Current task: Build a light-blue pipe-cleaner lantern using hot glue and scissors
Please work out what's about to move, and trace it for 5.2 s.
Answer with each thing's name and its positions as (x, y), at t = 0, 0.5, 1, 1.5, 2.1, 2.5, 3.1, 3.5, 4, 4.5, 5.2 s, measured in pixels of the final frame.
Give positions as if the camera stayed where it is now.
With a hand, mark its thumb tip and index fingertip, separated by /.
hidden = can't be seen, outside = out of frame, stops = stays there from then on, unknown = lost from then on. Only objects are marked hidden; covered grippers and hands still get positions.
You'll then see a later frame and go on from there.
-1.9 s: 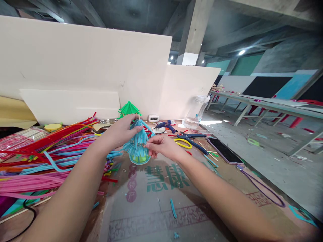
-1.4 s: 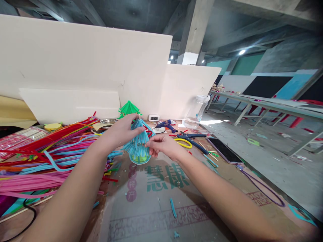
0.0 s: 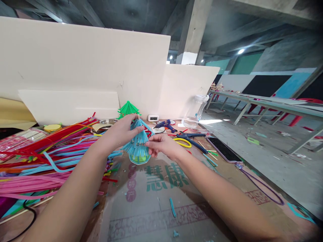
dark blue hot glue gun: (165, 124) (165, 124) (165, 124) (163, 125) (169, 115) (170, 127) (170, 129) (171, 130) (172, 129) (171, 131) (170, 134)
short light-blue pipe-cleaner piece: (143, 145) (167, 150) (176, 159) stops
right hand: (144, 145)/(148, 149) (166, 154)/(170, 155) (169, 131)/(175, 129) (165, 129)/(166, 127) (169, 127)/(167, 129) (166, 138)/(164, 136) (164, 139)/(163, 135) (165, 140)/(163, 134) (164, 139)/(163, 135) (164, 143)/(164, 139) (163, 147)/(167, 144)

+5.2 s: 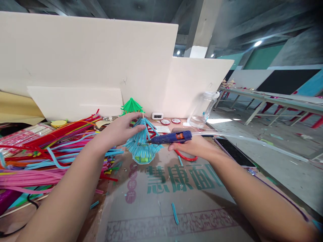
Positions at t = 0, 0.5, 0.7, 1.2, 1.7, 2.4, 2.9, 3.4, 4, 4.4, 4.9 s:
dark blue hot glue gun: (172, 138) (174, 137) (173, 137) (172, 139) (172, 140) (173, 139) (173, 138) (174, 137) (173, 144) stops
right hand: (166, 147)/(170, 145) (168, 146)/(174, 144) (167, 147)/(173, 143) (166, 149)/(171, 139) (166, 150)/(171, 139) (166, 149)/(172, 137) (165, 147)/(172, 136) (167, 146)/(172, 136) (166, 153)/(172, 141) stops

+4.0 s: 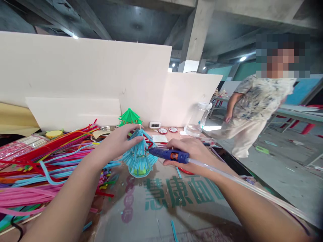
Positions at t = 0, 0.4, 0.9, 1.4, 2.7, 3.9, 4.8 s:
dark blue hot glue gun: (170, 155) (170, 155) (171, 156) (182, 133) (166, 134) stops
short light-blue pipe-cleaner piece: (179, 173) (179, 173) (179, 173) (179, 173) (178, 171) (150, 149) (148, 150)
right hand: (164, 165)/(170, 152) (164, 166)/(168, 152) (165, 165)/(170, 152) (176, 139)/(175, 141) (176, 171)/(183, 172) (151, 152)/(156, 161) (149, 156)/(150, 167)

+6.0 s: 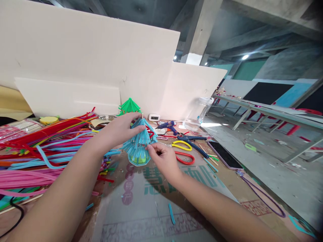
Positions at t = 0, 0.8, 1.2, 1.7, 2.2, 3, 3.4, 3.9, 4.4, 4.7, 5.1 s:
left hand: (146, 126)/(143, 120) (145, 126)/(143, 119) (145, 126)/(144, 120) (146, 129)/(144, 121) (147, 129)/(145, 120) (148, 135)/(145, 119) (148, 134)/(146, 121) (150, 134)/(147, 123) (151, 134)/(147, 123) (152, 133)/(146, 123) (133, 108)/(131, 118)
right hand: (148, 147)/(146, 152) (146, 146)/(147, 151) (147, 144)/(146, 149) (147, 144)/(147, 150) (148, 143)/(147, 149) (147, 146)/(149, 149) (147, 146)/(148, 147) (148, 146)/(148, 148) (148, 144)/(148, 146) (148, 145)/(148, 147) (152, 140)/(155, 144)

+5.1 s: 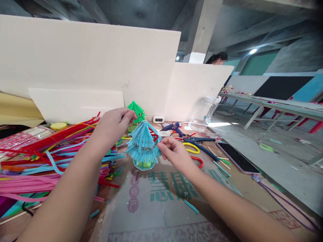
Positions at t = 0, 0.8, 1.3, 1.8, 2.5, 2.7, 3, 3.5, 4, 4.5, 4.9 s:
left hand: (136, 112)/(135, 122) (142, 127)/(139, 117) (152, 141)/(148, 125) (155, 141)/(149, 130) (155, 141)/(150, 130) (155, 140)/(149, 130) (152, 140)/(148, 129) (153, 140)/(151, 129) (153, 141)/(151, 131) stops
right hand: (157, 144)/(160, 148) (154, 151)/(158, 150) (152, 151)/(158, 147) (153, 152)/(159, 147) (154, 149)/(158, 147) (153, 149)/(156, 148) (151, 150)/(150, 153) (150, 149)/(151, 154) (151, 150)/(154, 151) stops

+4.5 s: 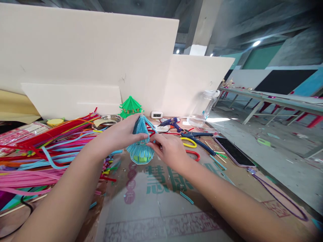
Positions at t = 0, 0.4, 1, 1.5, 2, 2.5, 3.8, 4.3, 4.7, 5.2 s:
left hand: (148, 135)/(147, 124) (149, 135)/(146, 126) (142, 121)/(139, 112) (139, 121)/(134, 117) (145, 138)/(144, 122) (145, 137)/(145, 123) (149, 135)/(149, 121) stops
right hand: (148, 144)/(152, 143) (147, 145)/(152, 143) (152, 138)/(155, 141) (158, 148)/(156, 138) (153, 143)/(151, 139) (154, 143)/(149, 139) (169, 127)/(170, 131) (150, 146)/(154, 145) (152, 145)/(150, 141) (161, 137)/(157, 135)

